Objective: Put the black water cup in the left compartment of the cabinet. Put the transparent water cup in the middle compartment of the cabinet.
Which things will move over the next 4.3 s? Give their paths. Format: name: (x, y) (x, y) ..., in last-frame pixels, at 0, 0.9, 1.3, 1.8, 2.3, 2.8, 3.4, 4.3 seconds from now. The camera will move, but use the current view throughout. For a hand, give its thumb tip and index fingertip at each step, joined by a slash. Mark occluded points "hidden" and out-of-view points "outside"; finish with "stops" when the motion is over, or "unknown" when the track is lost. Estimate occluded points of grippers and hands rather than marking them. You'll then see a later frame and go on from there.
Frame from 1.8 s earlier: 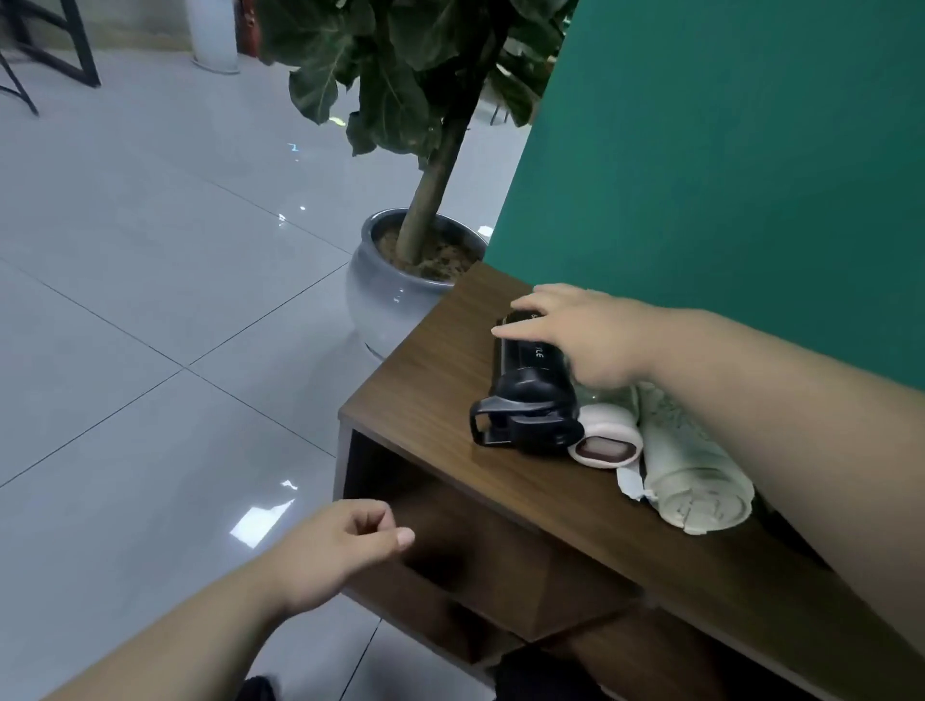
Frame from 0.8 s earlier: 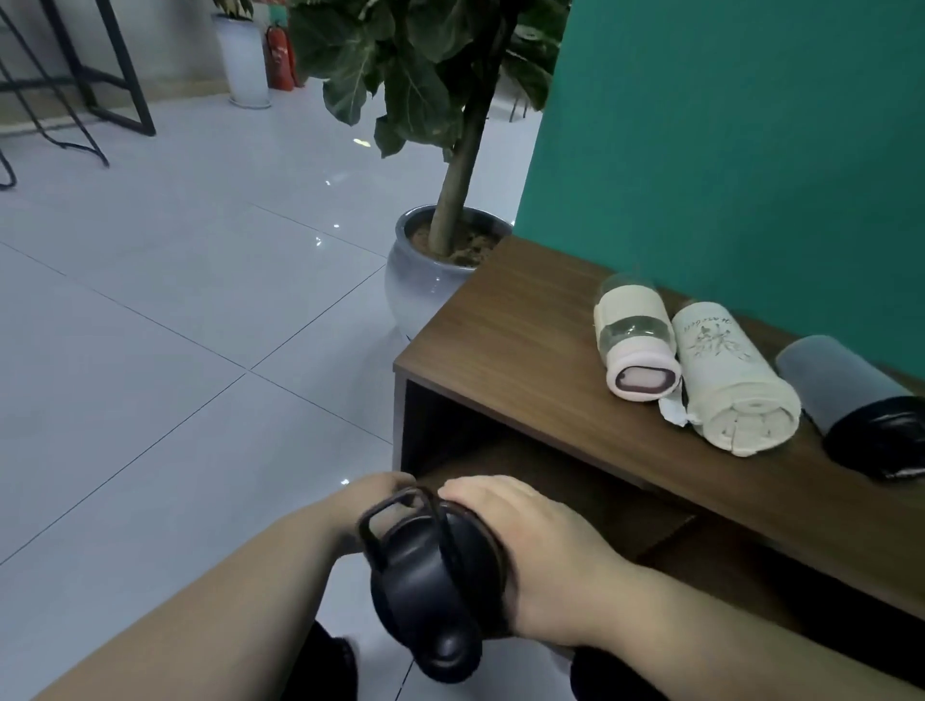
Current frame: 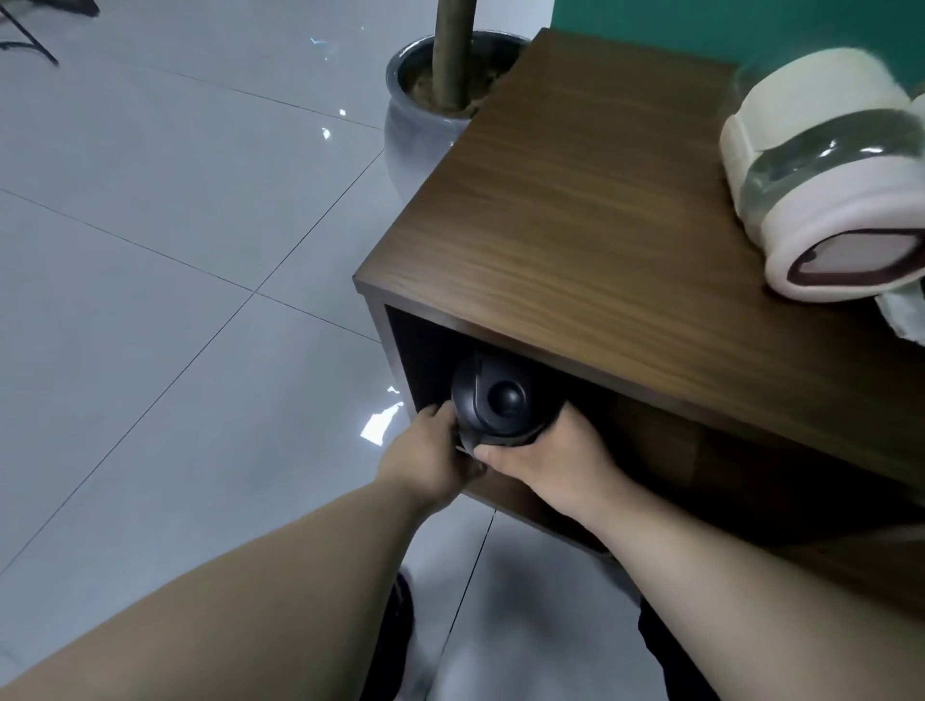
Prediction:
transparent bottle with pink lid and cream sleeve: (827, 166) (827, 166) (827, 166) (827, 166) (827, 166) (840, 163) (822, 310) (629, 476)
left hand: (490, 460)/(477, 425) (484, 445)/(465, 413) (485, 445)/(465, 414) (477, 477)/(461, 427) (532, 500)/(515, 496) (612, 459)/(606, 474) (571, 516)/(566, 437) (610, 551)/(587, 468)
right hand: (471, 455)/(494, 400) (472, 448)/(500, 402) (467, 446)/(503, 402) (520, 486)/(556, 408) (621, 552)/(596, 502) (738, 277)/outside (872, 396)/outside (609, 495)/(669, 428)

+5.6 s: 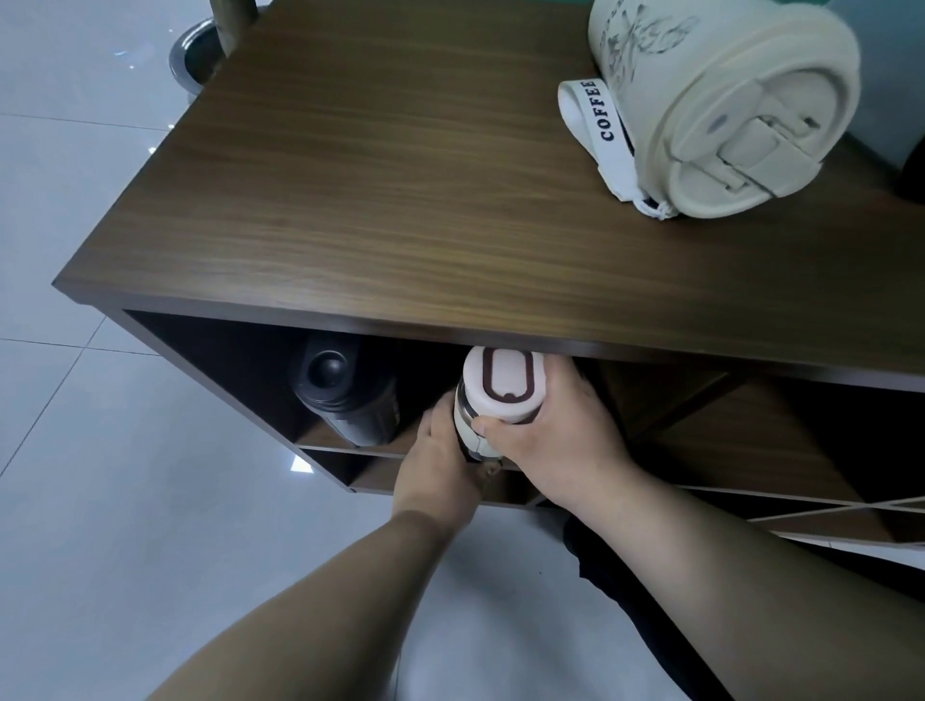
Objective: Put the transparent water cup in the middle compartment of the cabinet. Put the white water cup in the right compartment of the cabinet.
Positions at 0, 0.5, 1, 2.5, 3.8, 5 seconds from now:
white coffee tumbler with strap: (715, 94) (715, 94) (715, 94) (832, 51) (767, 452) (739, 433)
left hand: (490, 454)/(461, 390) (487, 459)/(458, 394) (502, 485)/(461, 399) (603, 468)/(604, 442) (732, 509)/(693, 437) (677, 472)/(653, 425)
right hand: (471, 422)/(508, 351) (471, 421)/(509, 356) (479, 459)/(544, 348) outside (802, 501)/(820, 398) (762, 460)/(797, 381)

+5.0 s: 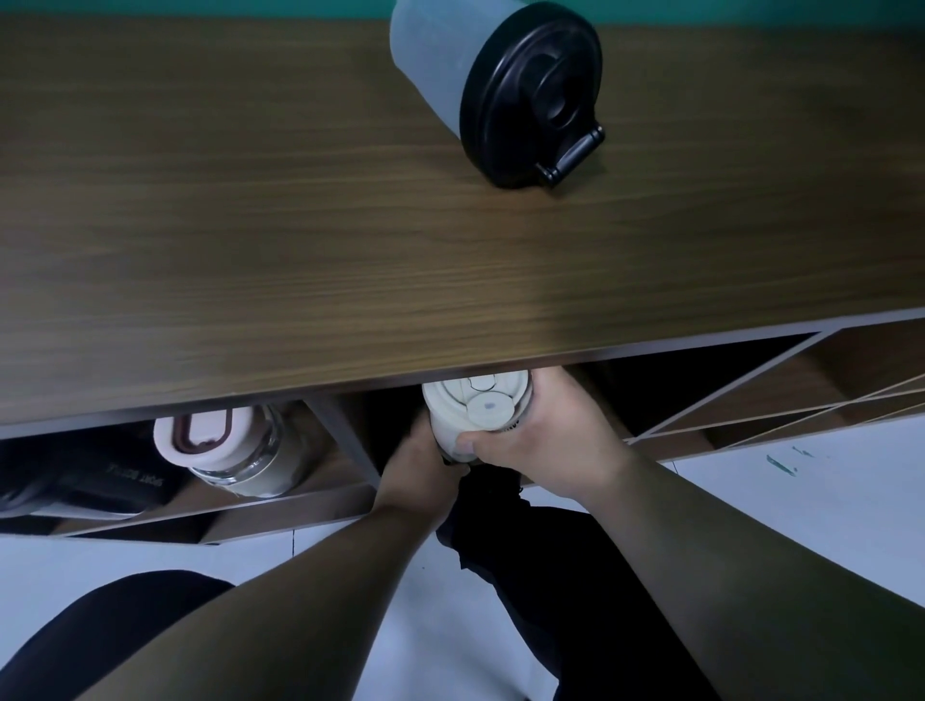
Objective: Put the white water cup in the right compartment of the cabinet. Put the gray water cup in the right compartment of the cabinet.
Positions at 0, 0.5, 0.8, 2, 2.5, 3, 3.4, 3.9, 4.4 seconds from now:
gray shaker cup with black lid: (496, 79) (496, 79) (496, 79) (495, 73) (530, 197) (717, 484) (647, 422) (595, 395) (588, 392)
left hand: (468, 454)/(448, 412) (477, 453)/(455, 405) (474, 494)/(428, 428) (318, 294)/(324, 272) (380, 345)/(325, 196) (659, 561)/(630, 438) (651, 473)/(624, 421) (583, 425)/(558, 383) (575, 427)/(545, 394)
right hand: (456, 445)/(471, 365) (459, 451)/(481, 358) (502, 464)/(508, 349) (423, 18)/(637, 20) (563, 231)/(654, 105) (821, 620)/(829, 456) (647, 491)/(731, 360) (600, 444)/(626, 339) (584, 439)/(620, 330)

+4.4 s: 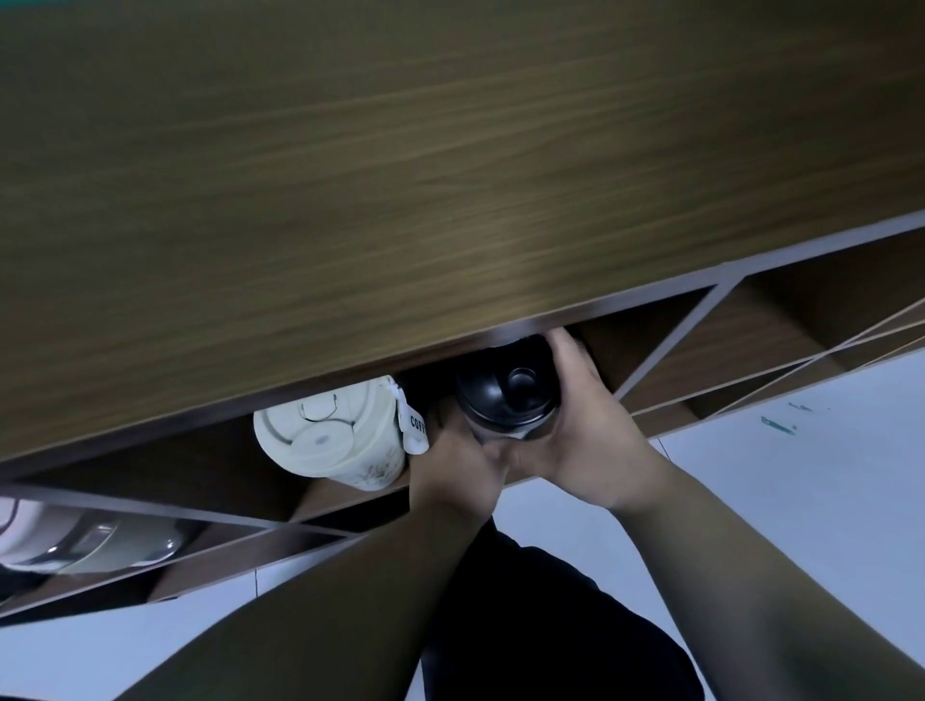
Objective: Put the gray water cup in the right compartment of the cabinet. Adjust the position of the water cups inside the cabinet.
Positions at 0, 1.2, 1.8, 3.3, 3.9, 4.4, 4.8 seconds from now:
white coffee tumbler with strap: (338, 434) (338, 434) (338, 434) (376, 410) (389, 400) (396, 397) (390, 414)
gray shaker cup with black lid: (507, 389) (505, 391) (506, 390) (558, 372) stops
left hand: (505, 428)/(474, 394) (511, 431)/(480, 389) (508, 423)/(480, 387) (372, 503)/(281, 444) (374, 475)/(323, 422) (366, 472)/(322, 422) (357, 533)/(366, 516)
right hand: (488, 451)/(517, 314) (478, 432)/(520, 328) (482, 436)/(520, 323) (262, 523)/(367, 361) (272, 470)/(336, 391) (259, 481)/(329, 391) (188, 592)/(264, 486)

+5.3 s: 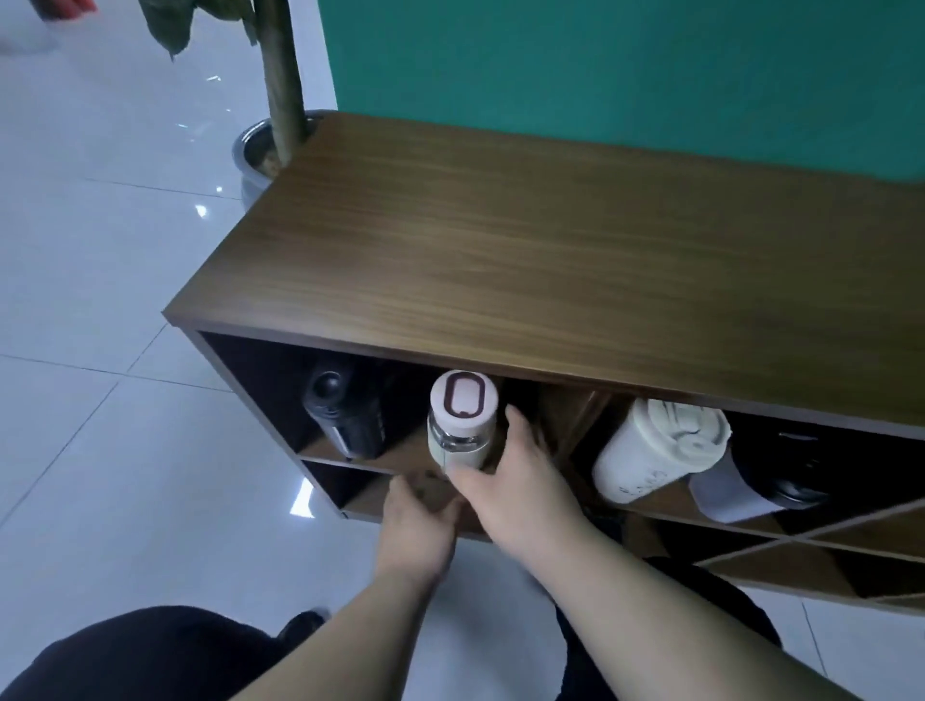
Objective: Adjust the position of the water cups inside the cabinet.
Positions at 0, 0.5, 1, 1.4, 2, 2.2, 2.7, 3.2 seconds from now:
left hand: (468, 496)/(431, 486) (474, 469)/(431, 421) (467, 472)/(437, 426) (478, 470)/(435, 438) (358, 423)/(300, 411) (361, 428)/(323, 416) (359, 438)/(326, 417) (360, 442)/(321, 414)
right hand: (452, 466)/(498, 407) (417, 431)/(458, 391) (418, 427)/(454, 389) (416, 435)/(467, 390) (293, 437)/(376, 354) (300, 424)/(382, 360) (306, 429)/(376, 369) (301, 431)/(374, 373)

